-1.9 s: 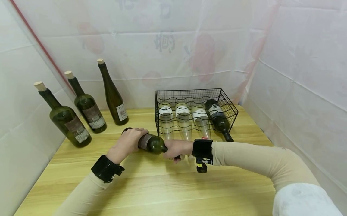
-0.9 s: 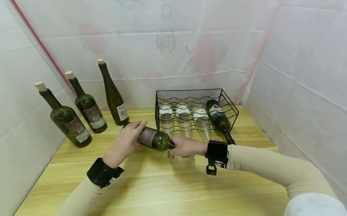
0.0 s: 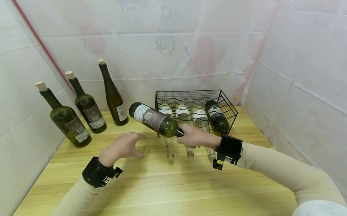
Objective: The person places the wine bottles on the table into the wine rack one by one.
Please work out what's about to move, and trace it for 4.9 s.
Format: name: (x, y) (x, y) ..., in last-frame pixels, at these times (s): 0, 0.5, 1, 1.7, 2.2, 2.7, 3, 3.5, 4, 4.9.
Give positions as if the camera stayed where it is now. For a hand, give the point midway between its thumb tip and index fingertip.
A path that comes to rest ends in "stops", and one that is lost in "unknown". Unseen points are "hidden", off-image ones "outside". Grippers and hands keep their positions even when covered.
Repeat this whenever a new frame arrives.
green wine bottle with brown label: (160, 124) (174, 116) (188, 111) (208, 109) (218, 107) (223, 106) stops
left hand: (146, 149) (163, 142) (175, 139) (189, 139) (194, 138) (201, 140) (202, 141) (204, 141) (203, 142) (201, 142)
right hand: (178, 140) (188, 130) (202, 128) (223, 130) (230, 128) (235, 127) stops

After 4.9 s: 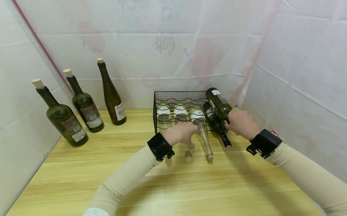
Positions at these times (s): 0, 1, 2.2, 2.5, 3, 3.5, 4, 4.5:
left hand: (199, 143) (194, 143) (192, 143) (190, 141) (181, 135) (158, 128) (136, 118) (120, 110)
right hand: (233, 127) (233, 124) (234, 128) (234, 122) (205, 114) (184, 120) (167, 126) (156, 131)

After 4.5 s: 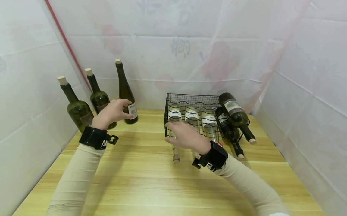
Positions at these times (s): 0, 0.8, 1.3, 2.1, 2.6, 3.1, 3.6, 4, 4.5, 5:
slender tapered green wine bottle with white label: (126, 97) (127, 96) (127, 96) (127, 97) (128, 99) (132, 103) (140, 113) (144, 120) (150, 131) (154, 138)
left hand: (133, 110) (126, 94) (128, 96) (131, 103) (131, 106) (134, 111) (139, 119) (142, 122) (146, 129) (147, 132)
right hand: (167, 133) (160, 141) (161, 141) (160, 142) (161, 142) (161, 142) (164, 142) (166, 144) (171, 142) (164, 154)

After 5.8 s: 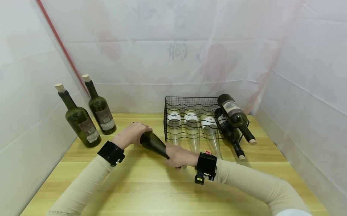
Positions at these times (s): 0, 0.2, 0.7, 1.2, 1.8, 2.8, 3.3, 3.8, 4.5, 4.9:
slender tapered green wine bottle with white label: (154, 143) (154, 144) (154, 145) (154, 143) (156, 133) (163, 123) (174, 119) (185, 117) (199, 115) (207, 114)
left hand: (147, 139) (146, 139) (147, 142) (137, 139) (137, 134) (145, 112) (157, 107) (169, 104) (184, 102) (188, 109)
right hand: (166, 157) (166, 157) (168, 158) (171, 161) (170, 149) (178, 140) (189, 135) (200, 133) (212, 132) (220, 133)

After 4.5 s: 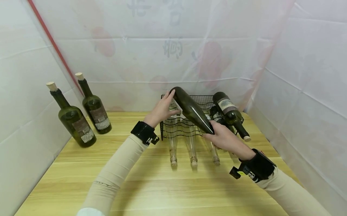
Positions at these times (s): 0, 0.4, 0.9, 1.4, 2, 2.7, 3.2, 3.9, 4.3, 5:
slender tapered green wine bottle with white label: (195, 113) (203, 112) (212, 112) (214, 114) (213, 114) stops
left hand: (179, 100) (184, 108) (190, 122) (187, 130) (185, 134) (184, 135) (181, 136) (181, 138) (181, 140) (181, 141)
right hand: (208, 130) (216, 130) (224, 131) (226, 132) (225, 126) (221, 126) (220, 130) (220, 134) (217, 134) (220, 138)

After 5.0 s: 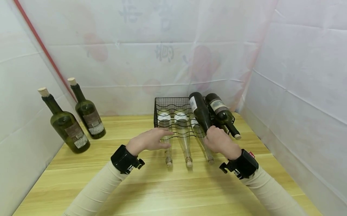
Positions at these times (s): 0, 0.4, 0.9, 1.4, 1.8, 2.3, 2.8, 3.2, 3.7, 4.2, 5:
left hand: (175, 142) (174, 141) (173, 142) (172, 142) (171, 142) (172, 142) (170, 142) (170, 142) (166, 140) (157, 135) (140, 136)
right hand: (213, 137) (211, 131) (211, 128) (211, 128) (212, 127) (214, 127) (212, 127) (211, 127) (210, 125) (202, 124) (171, 135)

